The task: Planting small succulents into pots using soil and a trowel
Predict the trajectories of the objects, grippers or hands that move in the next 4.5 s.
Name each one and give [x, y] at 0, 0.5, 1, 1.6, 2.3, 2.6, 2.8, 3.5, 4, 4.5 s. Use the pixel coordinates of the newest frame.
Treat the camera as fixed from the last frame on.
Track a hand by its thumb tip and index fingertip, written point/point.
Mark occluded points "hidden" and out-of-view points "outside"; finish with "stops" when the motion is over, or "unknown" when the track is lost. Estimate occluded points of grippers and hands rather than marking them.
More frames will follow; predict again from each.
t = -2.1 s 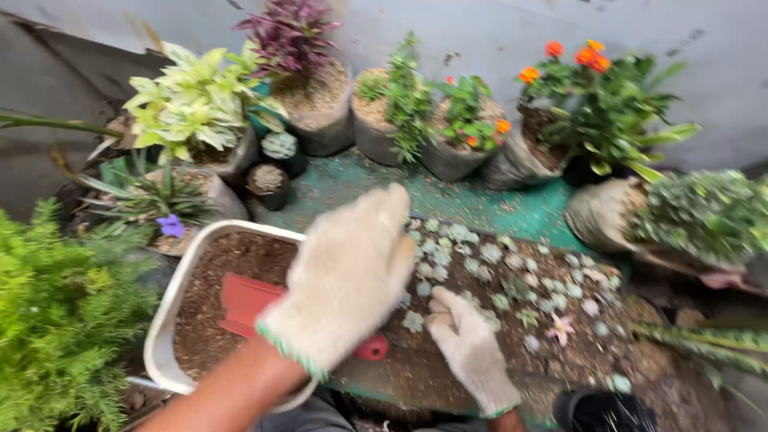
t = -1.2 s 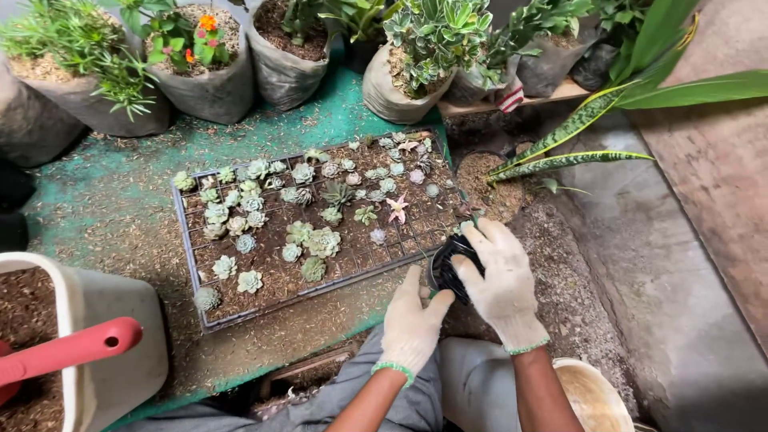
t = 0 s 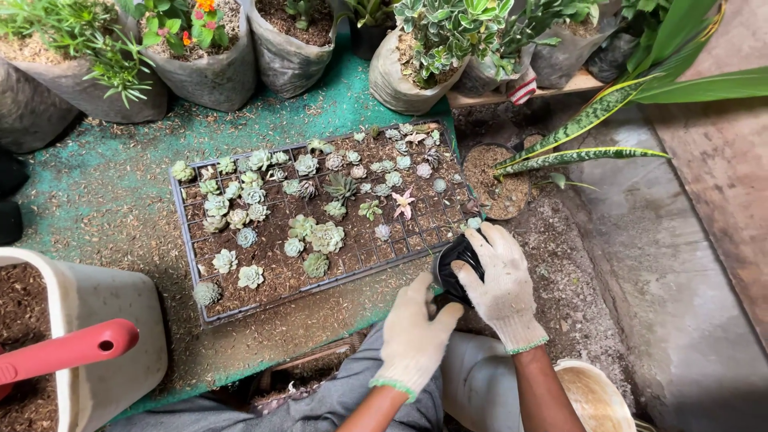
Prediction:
red plastic trowel: [17, 364] [17, 364] [17, 364] [17, 364] [17, 364] [17, 364] [17, 364] [25, 344] [64, 280] [103, 285]
small black plastic planting bag: hidden [452, 285] [376, 321] [300, 328] [272, 344] [284, 357] [257, 375] outside outside outside
left hand: [456, 309]/[441, 295] [443, 297]/[452, 277] [355, 336]/[364, 307] [286, 350]/[287, 325] [277, 359]/[236, 328] [260, 365]/[256, 351] [235, 390]/[221, 369] outside outside outside
right hand: [458, 263]/[469, 231] [458, 265]/[469, 233] [451, 271]/[464, 236] [300, 336]/[316, 308] [299, 344]/[271, 316] [292, 350]/[277, 309] [271, 383]/[243, 369] outside outside outside/[3, 317]

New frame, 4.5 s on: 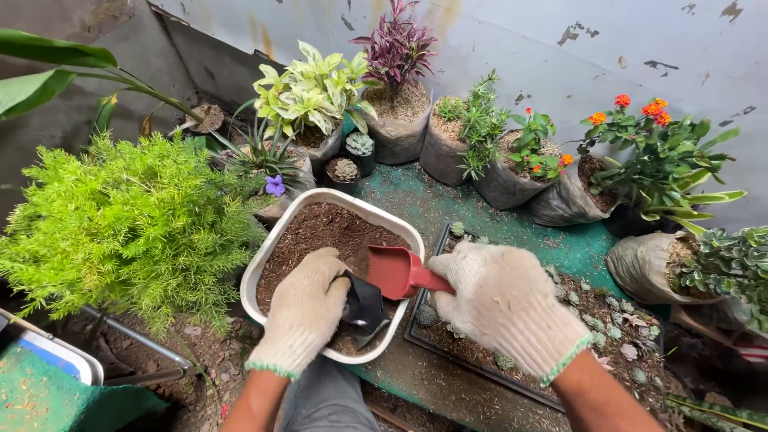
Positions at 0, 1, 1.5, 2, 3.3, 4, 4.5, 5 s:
red plastic trowel: [410, 275] [448, 266] [467, 299] [442, 299] [395, 278] [390, 276] [432, 265] [443, 284]
left hand: [340, 283]/[335, 298] [320, 266]/[322, 271] [342, 263]/[350, 262] [343, 260]/[350, 266] [325, 272]/[334, 279] [326, 274]/[328, 264] [317, 265]/[324, 261] [323, 259]/[324, 264]
right hand: [437, 292]/[440, 276] [486, 312]/[474, 272] [518, 348]/[503, 293] [514, 348]/[481, 300] [416, 295]/[422, 277] [410, 306]/[409, 276] [467, 302]/[461, 268] [489, 326]/[477, 269]

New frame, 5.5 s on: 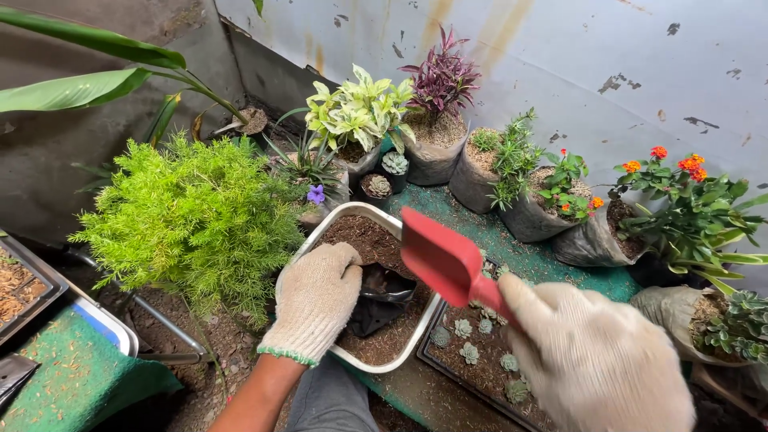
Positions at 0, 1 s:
red plastic trowel: [470, 278] [398, 263]
left hand: [348, 268]/[357, 269] [368, 295]/[356, 253]
right hand: [511, 330]/[508, 276] [395, 275]/[395, 290]

